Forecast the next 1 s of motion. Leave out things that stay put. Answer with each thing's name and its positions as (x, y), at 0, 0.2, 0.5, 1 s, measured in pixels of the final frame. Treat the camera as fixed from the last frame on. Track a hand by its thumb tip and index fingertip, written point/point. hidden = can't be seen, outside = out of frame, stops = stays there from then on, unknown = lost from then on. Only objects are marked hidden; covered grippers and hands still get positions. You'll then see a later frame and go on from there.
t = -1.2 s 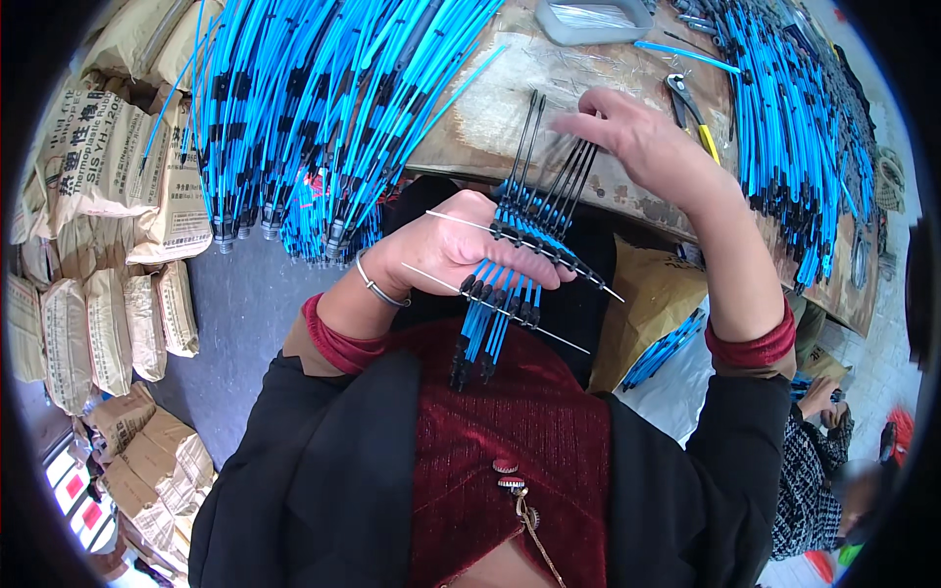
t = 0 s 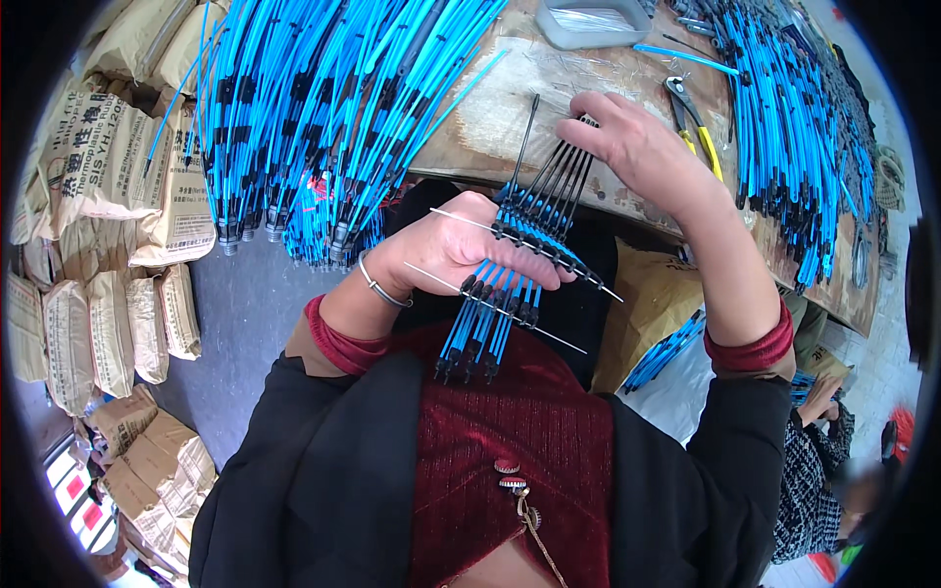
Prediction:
bundle of blue and black umbrella ribs: (525, 243) (524, 241) (523, 239) (519, 382)
right hand: (605, 141)/(571, 128) (602, 138)/(568, 123) (593, 137)/(555, 122) (553, 267)/(516, 258)

